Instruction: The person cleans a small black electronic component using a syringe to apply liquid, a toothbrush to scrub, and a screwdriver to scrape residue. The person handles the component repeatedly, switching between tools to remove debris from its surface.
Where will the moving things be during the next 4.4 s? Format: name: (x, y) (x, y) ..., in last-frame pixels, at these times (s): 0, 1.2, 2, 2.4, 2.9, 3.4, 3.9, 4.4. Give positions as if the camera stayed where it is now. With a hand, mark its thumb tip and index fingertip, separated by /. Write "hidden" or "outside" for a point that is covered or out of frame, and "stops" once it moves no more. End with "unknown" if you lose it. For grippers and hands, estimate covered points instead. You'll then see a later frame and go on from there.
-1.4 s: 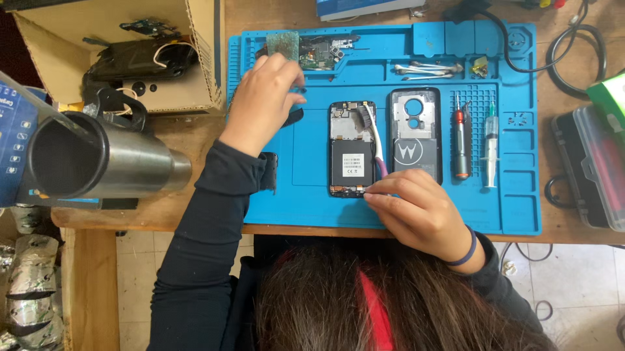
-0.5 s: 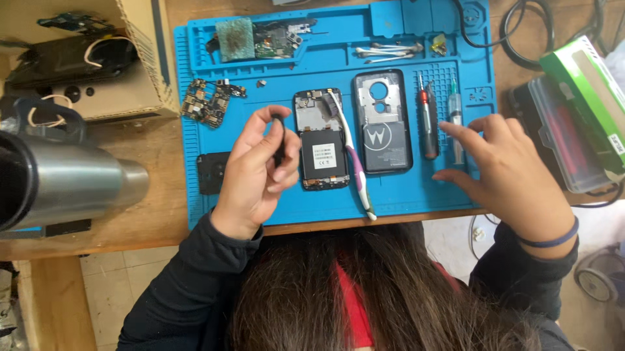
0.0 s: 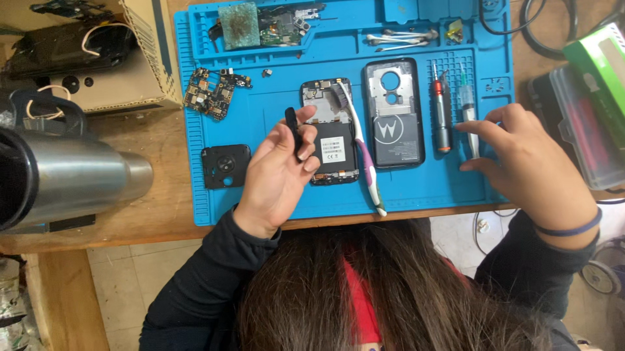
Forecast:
small black oblong phone component: (294, 135) (309, 177) (311, 177) (310, 178) (309, 176) (304, 172) (301, 169) (296, 165)
clear syringe with green needle hub: (470, 119) (337, 197) (340, 199) (340, 199) (340, 199) (347, 204) (352, 209) (359, 213)
left hand: (284, 123)/(312, 111) (296, 179)/(322, 172) (299, 177)/(321, 173) (299, 178)/(319, 173) (296, 176)/(319, 172) (290, 172)/(315, 167) (288, 169)/(311, 163) (283, 167)/(305, 160)
right hand: (467, 169)/(461, 128) (401, 255)/(376, 228) (404, 255)/(377, 226) (400, 253)/(377, 226) (400, 255)/(375, 225) (409, 261)/(380, 230) (414, 264)/(385, 234) (424, 266)/(391, 236)

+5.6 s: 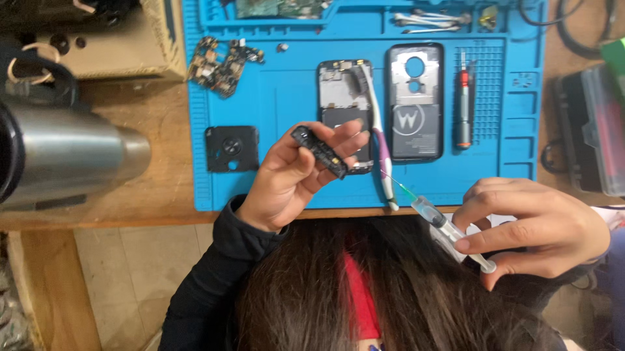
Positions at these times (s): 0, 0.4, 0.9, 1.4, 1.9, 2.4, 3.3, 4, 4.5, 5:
small black oblong phone component: (319, 152) (321, 149) (316, 147) (262, 163) (174, 205) (222, 135) (239, 186) (282, 195) (282, 194) (240, 177)
clear syringe with green needle hub: (443, 226) (507, 129) (484, 121) stops
purple and white toothbrush: (379, 137) (379, 137) (379, 137) (399, 133) (406, 129) (385, 142) (366, 188) (348, 183) (344, 184) (389, 183)
black square camera cover plate: (232, 148) (232, 148) (232, 148) (232, 148) (232, 148) (234, 107) stops
left hand: (308, 154)/(331, 141) (309, 151)/(330, 134) (303, 149)/(330, 129) (249, 173)/(267, 142) (162, 214)/(167, 182) (209, 145)/(215, 117) (233, 192)/(239, 164) (280, 195)/(278, 174) (280, 195)/(278, 174) (234, 182)/(239, 163)
right hand: (489, 282)/(458, 247) (501, 192)/(505, 142) (395, 173)/(410, 159) (414, 168)/(414, 152) (403, 167)/(405, 157) (390, 179)/(394, 127) (383, 201)/(357, 186) (359, 199)/(335, 185) (354, 197)/(330, 184) (406, 203)/(383, 183)

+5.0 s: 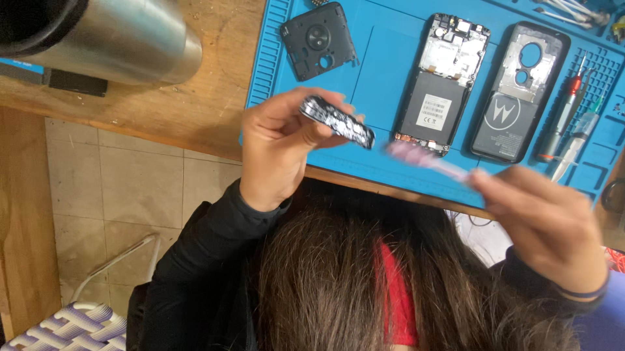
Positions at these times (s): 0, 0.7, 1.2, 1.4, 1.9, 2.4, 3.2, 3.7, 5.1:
small black oblong phone component: (338, 122) (311, 108) (301, 77) (348, 88) (333, 79) (347, 74) (365, 101) (386, 129) (381, 141)
purple and white toothbrush: (467, 177) (375, 155) (389, 151) stops
grey and red precision screwdriver: (563, 114) (563, 114) (563, 114) (563, 114) (563, 114) (570, 110) (532, 181) (516, 186) (487, 195)
left hand: (333, 126)/(338, 104) (309, 124)/(295, 87) (291, 90)/(288, 48) (340, 102)/(337, 67) (329, 82)/(329, 50) (344, 82)/(340, 59) (363, 114)/(356, 90) (379, 148)/(383, 111) (376, 166)/(382, 114)
right hand: (491, 204)/(476, 176) (412, 181)/(393, 159) outside (608, 155)/(602, 153) (547, 128)/(561, 131) (553, 125)/(595, 107) (503, 204)/(512, 182) (529, 187)/(472, 188) (438, 189)/(461, 175)

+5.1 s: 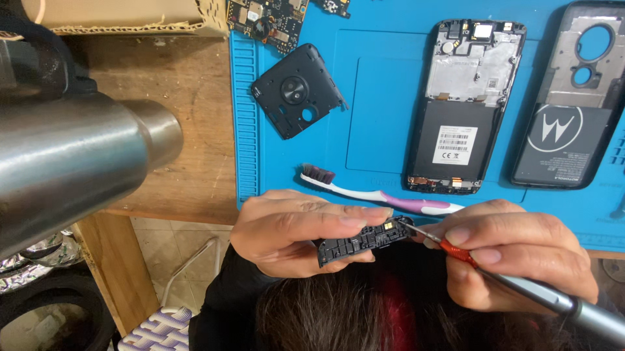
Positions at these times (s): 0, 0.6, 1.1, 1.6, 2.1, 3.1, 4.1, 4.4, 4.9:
small black oblong phone component: (364, 241) (364, 239) (367, 240) (367, 240) (369, 242) (371, 243) (371, 243) (362, 259) (340, 254)
grey and red precision screwdriver: (518, 283) (514, 282) (522, 286) (519, 282) (518, 290) (516, 289) (489, 271) (480, 288) (470, 305)
left hand: (366, 260)/(356, 221) (372, 258)/(357, 218) (376, 261)/(361, 220) (373, 261)/(361, 222) (373, 260)/(363, 233) (374, 258)/(364, 235) (376, 263)/(361, 233) (361, 278)/(359, 243) (359, 265)/(355, 231)
right hand: (454, 265)/(481, 255) (453, 266)/(480, 258) (468, 270)/(497, 264) (462, 267)/(487, 260) (465, 274)/(491, 269) (461, 275)/(484, 266) (431, 239)/(450, 242) (409, 257)/(430, 249) (435, 281)/(463, 275)

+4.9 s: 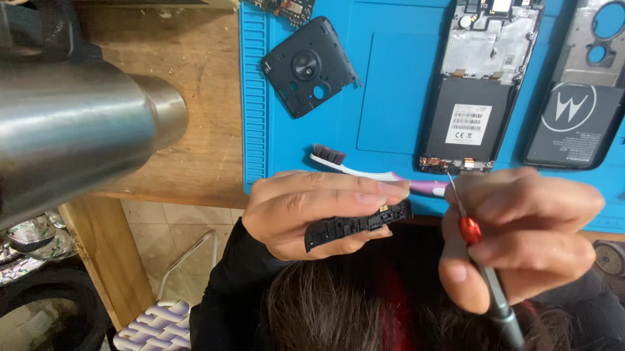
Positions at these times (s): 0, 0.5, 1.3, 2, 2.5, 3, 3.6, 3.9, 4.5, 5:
small black oblong phone component: (358, 224) (353, 233) (353, 230) (352, 231) (352, 231) (353, 233) (352, 234) (352, 236) stops
grey and red precision screwdriver: (489, 276) (480, 280) (478, 276) stops
left hand: (377, 237)/(375, 199) (386, 243)/(379, 212) (378, 238)/(377, 209) (386, 235)/(378, 207) (385, 237)/(378, 210) (391, 239)/(384, 210) (384, 237)/(380, 209) (382, 238)/(380, 211) (376, 247)/(379, 213) (376, 251)/(377, 217)
right hand: (453, 253)/(483, 246) (421, 263)/(448, 256) (417, 254)/(451, 251) (414, 252)/(451, 251) (411, 257)/(450, 254) (411, 250)/(449, 251) (414, 259)/(451, 253) (409, 253)/(445, 248) (408, 266)/(442, 254) (408, 258)/(444, 254)

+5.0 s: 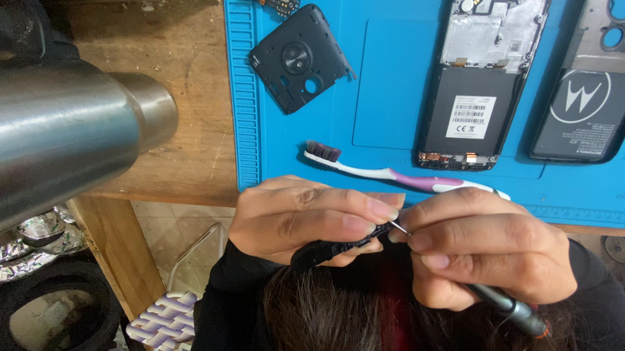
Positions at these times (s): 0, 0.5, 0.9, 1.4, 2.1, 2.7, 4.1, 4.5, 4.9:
small black oblong phone component: (339, 246) (343, 240) (359, 248) (374, 248) (361, 238) (350, 224) (350, 244) stops
grey and red precision screwdriver: (474, 286) (483, 284) (605, 311) outside (581, 316) (568, 269) (578, 268) (566, 274) (562, 275)
left hand: (370, 258)/(368, 225) (364, 250)/(368, 214) (411, 256)/(410, 240) (422, 244)/(417, 226) (424, 246)/(405, 219) (415, 234)/(394, 198) (405, 253)/(395, 218) stops
right hand: (405, 262)/(441, 260) (424, 256)/(453, 262) (471, 295)/(473, 259) (474, 286)/(487, 253) (488, 251)/(500, 263) (456, 256)/(478, 236) (458, 271)/(474, 253) (439, 269)/(466, 255) (435, 269)/(463, 257)

